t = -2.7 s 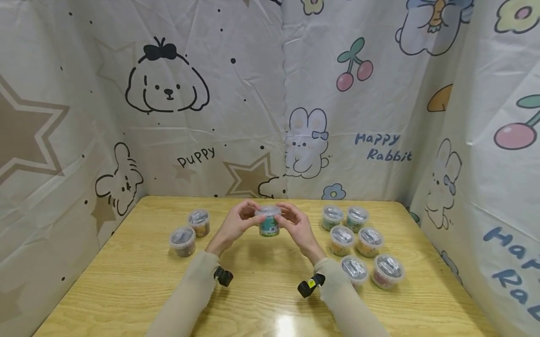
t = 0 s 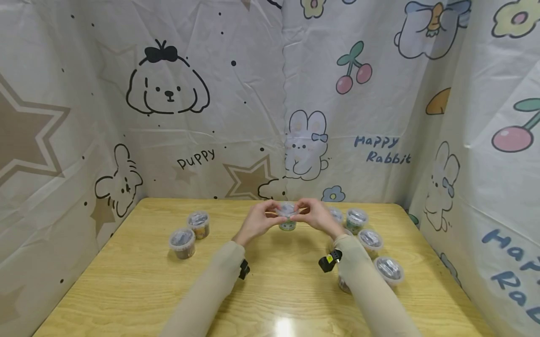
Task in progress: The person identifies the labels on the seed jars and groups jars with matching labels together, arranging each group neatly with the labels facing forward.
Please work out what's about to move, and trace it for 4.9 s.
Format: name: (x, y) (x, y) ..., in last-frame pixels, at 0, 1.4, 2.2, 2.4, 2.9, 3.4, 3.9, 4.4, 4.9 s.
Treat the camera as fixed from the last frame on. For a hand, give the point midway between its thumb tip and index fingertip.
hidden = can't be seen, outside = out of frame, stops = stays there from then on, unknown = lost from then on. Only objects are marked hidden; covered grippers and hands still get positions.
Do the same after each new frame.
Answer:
seed jar with teal label: (287, 217) (304, 220) stops
left hand: (284, 214) (300, 220) (300, 217) (296, 215) (278, 213) (263, 220) (244, 226) (223, 227) (197, 229)
right hand: (292, 215) (306, 220) (310, 213) (308, 209) (292, 210) (275, 218) (257, 230) (242, 239) (230, 243)

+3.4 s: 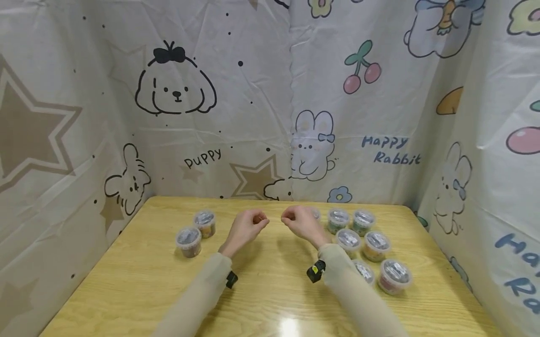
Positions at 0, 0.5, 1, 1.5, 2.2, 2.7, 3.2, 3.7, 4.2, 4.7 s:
seed jar with orange label: (205, 224) (205, 224) (205, 224) (205, 224) (205, 224) (207, 224) (210, 227) (226, 224) (245, 221) (253, 221)
left hand: (269, 220) (249, 226) (229, 227) (203, 228) (206, 219) (211, 220) (214, 222) (230, 219) (247, 213) (255, 212)
right hand: (281, 218) (262, 230) (247, 239) (236, 243) (235, 246) (225, 231) (224, 225) (234, 221) (250, 213) (257, 212)

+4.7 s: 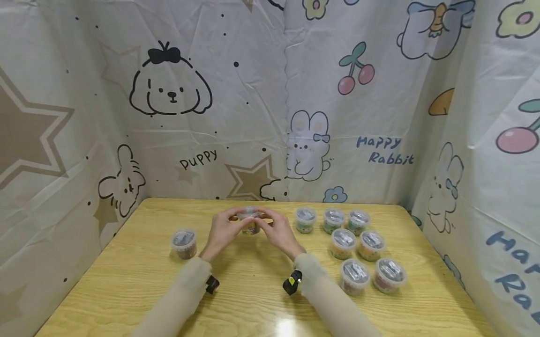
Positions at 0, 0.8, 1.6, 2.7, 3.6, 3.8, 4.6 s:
seed jar with orange label: (249, 221) (256, 222) (261, 224) (264, 224) (264, 227) (266, 227) (268, 230)
left hand: (251, 213) (253, 210) (259, 213) (262, 213) (263, 215) stops
right hand: (253, 212) (263, 212) (265, 214) (269, 209) (270, 215) (269, 216) (274, 218)

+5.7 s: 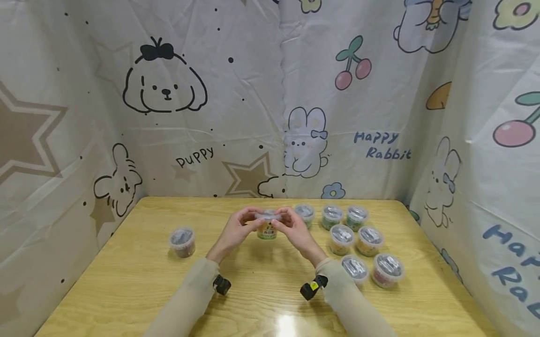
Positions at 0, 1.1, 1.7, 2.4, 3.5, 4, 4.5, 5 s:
seed jar with orange label: (267, 225) (289, 234) (303, 238) (308, 239) stops
left hand: (264, 215) (282, 234) (297, 240) (302, 240) (285, 229) (259, 228) (231, 231) (206, 231)
right hand: (273, 217) (294, 234) (306, 241) (310, 243) (292, 232) (273, 234) (247, 241) (225, 246)

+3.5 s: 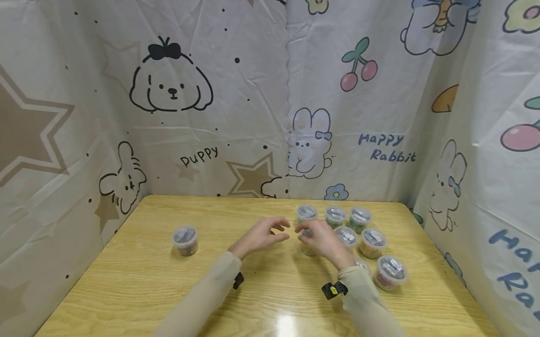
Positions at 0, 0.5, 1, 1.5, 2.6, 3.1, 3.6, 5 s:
seed jar with purple label: (186, 241) (186, 241) (186, 241) hidden (186, 241) (190, 242) (203, 237) (254, 219)
left hand: (289, 229) (262, 228) (235, 230) (210, 230) (188, 236) (191, 244) (201, 238) (254, 216)
right hand: (295, 233) (276, 234) (251, 241) (228, 246) (198, 237) (202, 237) (210, 230) (263, 211)

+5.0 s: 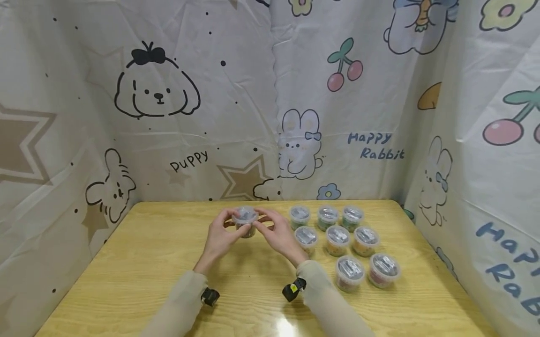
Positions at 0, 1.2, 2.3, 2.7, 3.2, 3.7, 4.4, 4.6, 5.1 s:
seed jar with purple label: (246, 222) (257, 224) (260, 227) (259, 228) (262, 226) (263, 230) (263, 227) (262, 228) (269, 228)
left hand: (246, 219) (253, 218) (256, 221) (256, 221) (259, 219) (259, 222) (259, 219) (259, 221) (267, 223)
right hand: (254, 214) (263, 217) (264, 219) (265, 218) (267, 217) (268, 220) (270, 218) (269, 220) (273, 225)

